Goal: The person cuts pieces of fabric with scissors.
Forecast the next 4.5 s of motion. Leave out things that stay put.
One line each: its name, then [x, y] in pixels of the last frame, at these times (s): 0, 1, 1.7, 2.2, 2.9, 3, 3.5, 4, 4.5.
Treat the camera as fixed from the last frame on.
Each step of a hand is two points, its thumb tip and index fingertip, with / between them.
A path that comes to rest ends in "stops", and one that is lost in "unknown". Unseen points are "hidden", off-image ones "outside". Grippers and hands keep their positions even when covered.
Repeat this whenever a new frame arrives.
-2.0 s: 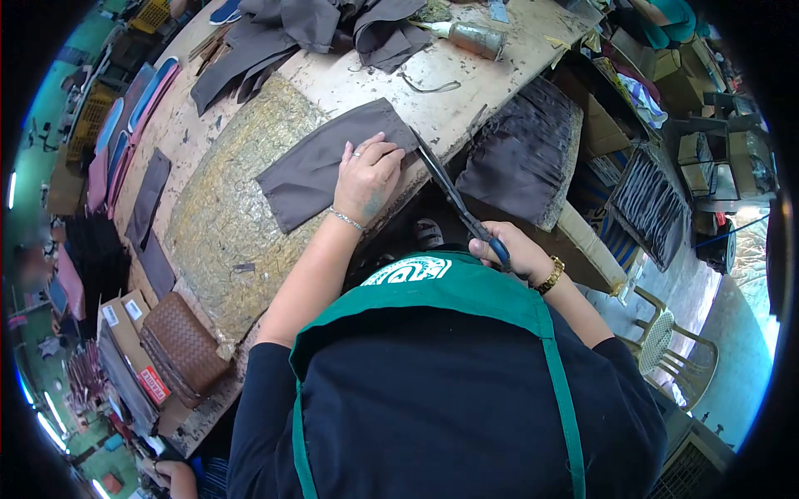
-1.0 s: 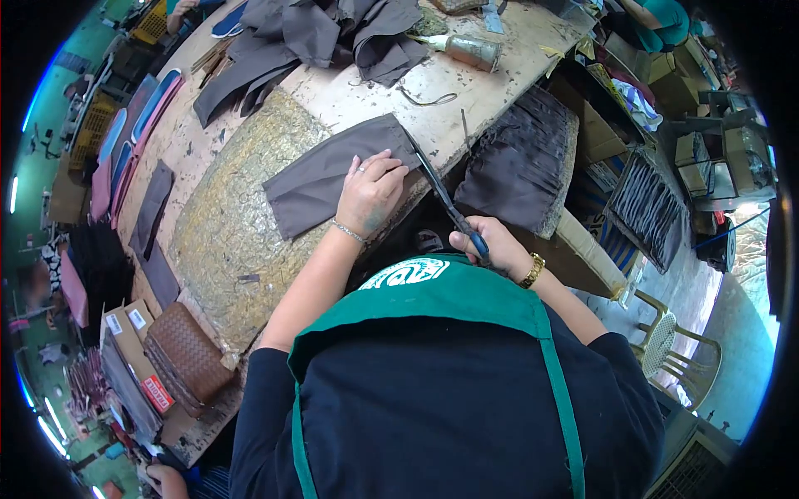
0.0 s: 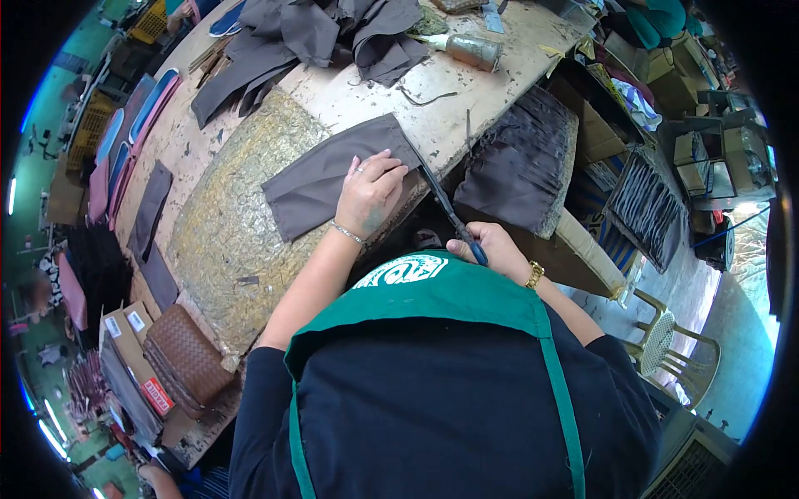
large scissors with blue handles: [451, 212] [437, 186] [463, 152] [460, 150] [460, 160] [460, 159] [478, 177] [459, 181] [454, 197]
gray fabric piece: [335, 176] [338, 178] [353, 171] [161, 255] [152, 262] stops
gray fabric piece: [230, 81] [230, 81] [230, 81] [230, 81] [217, 76] [176, 116] [380, 149] [364, 130] [334, 164]
left hand: [398, 179]/[404, 171] [399, 187]/[405, 176] [337, 155]/[327, 144] [140, 252]/[120, 261] [177, 92]/[179, 86] [152, 107]/[158, 98] [335, 126]/[357, 114] [377, 205]/[375, 166] [306, 227]/[291, 203]
right hand: [446, 248]/[470, 255] [427, 206]/[445, 221] [461, 189]/[482, 195] [456, 193]/[480, 193] [444, 197]/[473, 194] [445, 197]/[473, 194] [464, 223]/[489, 224] [454, 221]/[482, 214] [474, 245]/[492, 246]

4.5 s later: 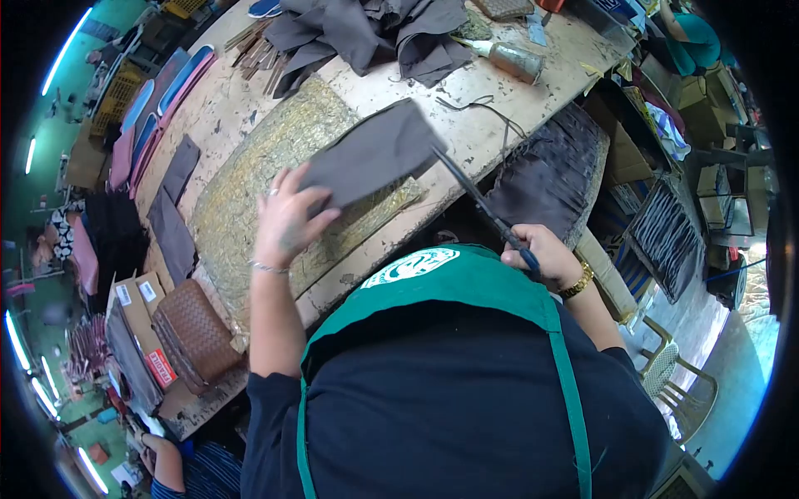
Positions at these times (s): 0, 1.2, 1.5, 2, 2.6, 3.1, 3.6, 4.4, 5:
large scissors with blue handles: [484, 206] [502, 217] [500, 213] [490, 202] [488, 205] [485, 202] [481, 194] [486, 179] [491, 180]
gray fabric piece: [368, 158] [371, 160] [373, 157] [373, 159] [374, 159] [374, 159] [374, 158] [378, 159] [358, 176]
left hand: [334, 218]/[321, 193] [427, 152]/[438, 136] [431, 159]/[444, 151] [433, 161]/[446, 152] [433, 164]/[446, 154] [434, 163]/[448, 155] [433, 164]/[447, 155] [429, 150]/[436, 142] [322, 233]/[279, 206]
right hand: [499, 256]/[515, 258] [510, 262]/[517, 269] [507, 258]/[517, 267] [494, 239]/[500, 249] [489, 247]/[496, 254] [482, 229]/[493, 243] [476, 225]/[491, 239] [483, 205]/[491, 225] [487, 214]/[501, 226]

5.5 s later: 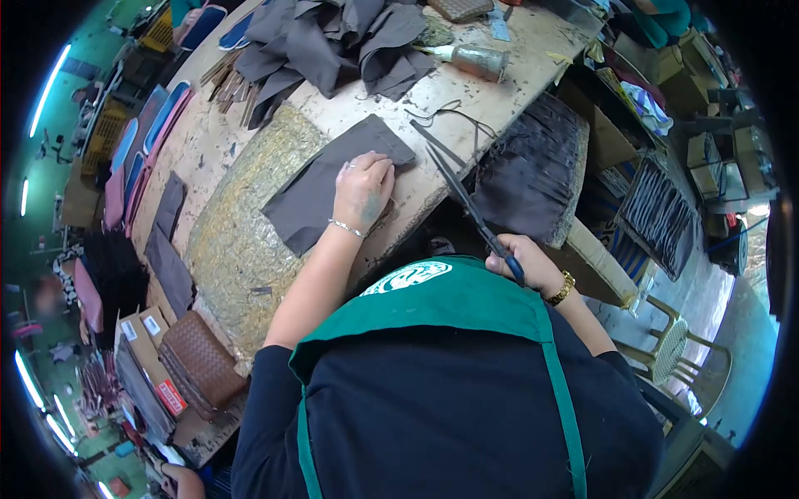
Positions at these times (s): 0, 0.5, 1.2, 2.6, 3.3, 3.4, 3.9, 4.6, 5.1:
large scissors with blue handles: [469, 205] [458, 219] [449, 212] [438, 194] [433, 185] [432, 186] [461, 188] stops
gray fabric piece: [332, 183] [334, 183] [335, 185] [338, 187] [338, 188] [337, 188] [346, 185] [172, 267] [171, 272]
gray fabric piece: hidden hidden hidden hidden hidden hidden hidden [261, 99] [271, 81]
left hand: [391, 170]/[390, 164] [398, 180]/[398, 172] [395, 178]/[396, 170] [400, 187]/[400, 176] [396, 188]/[399, 176] [396, 187]/[397, 176] [339, 159]/[327, 144] [155, 248]/[132, 256] [268, 90]/[268, 84]
right hand: [484, 261]/[498, 264] [469, 261]/[484, 268] [452, 247]/[468, 254] [434, 216]/[455, 229] [423, 209]/[450, 221] [423, 210]/[451, 221] [463, 225]/[476, 238] [461, 224]/[480, 224] [457, 233]/[486, 225]

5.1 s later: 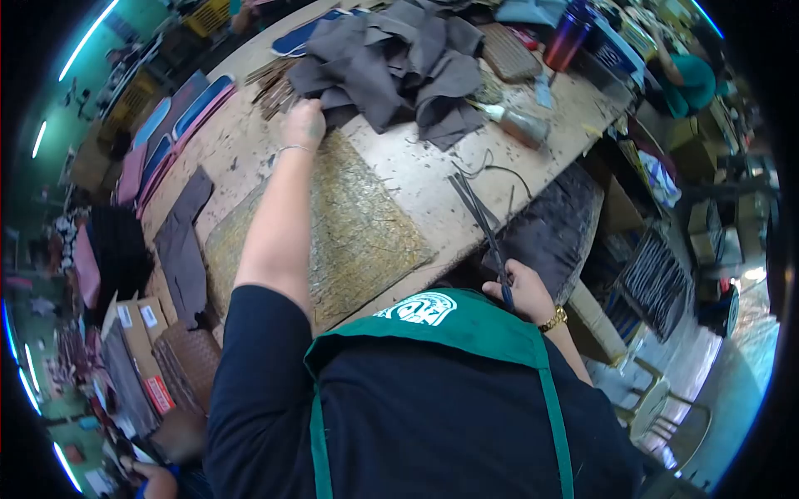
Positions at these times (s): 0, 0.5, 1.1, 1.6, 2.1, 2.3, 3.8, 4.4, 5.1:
large scissors with blue handles: [492, 243] [493, 245] [502, 279] [495, 276] [492, 273] [490, 273] [483, 264] [484, 261] [485, 254]
gray fabric piece: [331, 104] [355, 217] [383, 224] [391, 224] [390, 225] [390, 225] [395, 233] [395, 237] [329, 249]
left hand: [321, 110]/[322, 103] [331, 262]/[328, 251] [428, 226]/[434, 209] [442, 230]/[448, 216] [444, 232]/[451, 217] [442, 230]/[452, 215] [448, 250]/[457, 234] [446, 242]/[454, 229] [285, 255]/[289, 247]
right hand: [484, 288]/[509, 283] [485, 290]/[512, 282] [514, 325]/[522, 323] [497, 314]/[504, 318] [490, 312]/[498, 316] [486, 310]/[500, 317] [476, 292]/[490, 306] [475, 286]/[490, 300] [481, 288]/[495, 295]

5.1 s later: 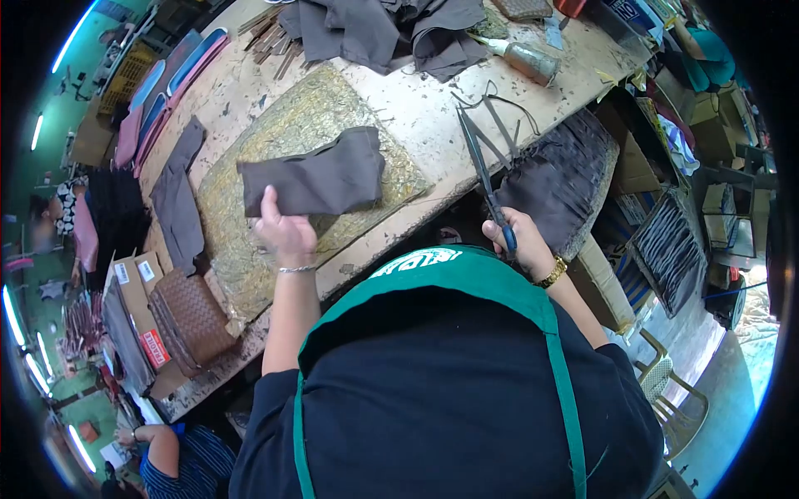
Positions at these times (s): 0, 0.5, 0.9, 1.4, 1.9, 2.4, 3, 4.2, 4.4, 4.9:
large scissors with blue handles: [486, 187] [487, 192] [495, 199] [498, 224] [485, 214] [482, 210] [480, 206] [486, 194] [489, 195] [466, 187]
gray fabric piece: [312, 178] [314, 186] [367, 163] [371, 159] [370, 160] [373, 162] [375, 160] [378, 164] [370, 169] [182, 208]
left hand: [269, 189]/[274, 182] [356, 209]/[354, 172] [432, 151]/[435, 138] [436, 163]/[442, 152] [434, 166]/[444, 154] [437, 173]/[446, 161] [441, 176]/[447, 163] [426, 151]/[418, 126] [400, 143]/[391, 127] [154, 193]/[141, 200]
right hand: [479, 224]/[496, 235] [481, 239]/[505, 242] [500, 241]/[508, 253] [505, 273]/[515, 275] [480, 251]/[495, 262] [481, 245]/[491, 256] [474, 241]/[490, 254] [483, 226]/[491, 244] [497, 238]/[500, 252] [475, 233]/[488, 238]

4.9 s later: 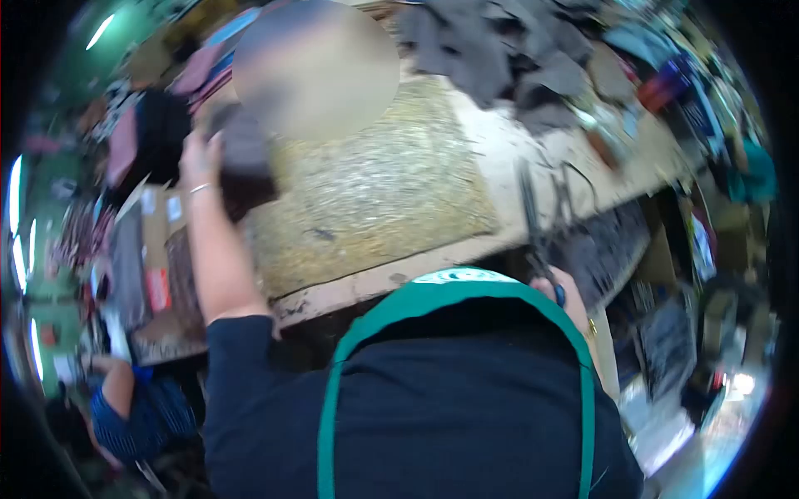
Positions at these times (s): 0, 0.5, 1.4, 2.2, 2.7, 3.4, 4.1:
large scissors with blue handles: [534, 240] [609, 295] [613, 315] [572, 283] [570, 273] [582, 250] [565, 147]
gray fabric piece: [243, 160] [259, 130] stops
gray fabric piece: hidden [556, 120] [556, 120] [551, 117] [550, 113] [506, 70] [440, 185]
left hand: [220, 132]/[201, 134] [564, 206]/[568, 149] [466, 287]/[469, 264] [552, 103]/[553, 88] [554, 104]/[552, 82] [487, 26]/[498, 25] [422, 164]/[421, 135]
right hand: [533, 282]/[537, 289] [596, 340]/[577, 330] [596, 361]/[581, 350] [546, 325]/[553, 327] [547, 318]/[554, 320] [561, 295]/[573, 294] [575, 197]/[584, 181]

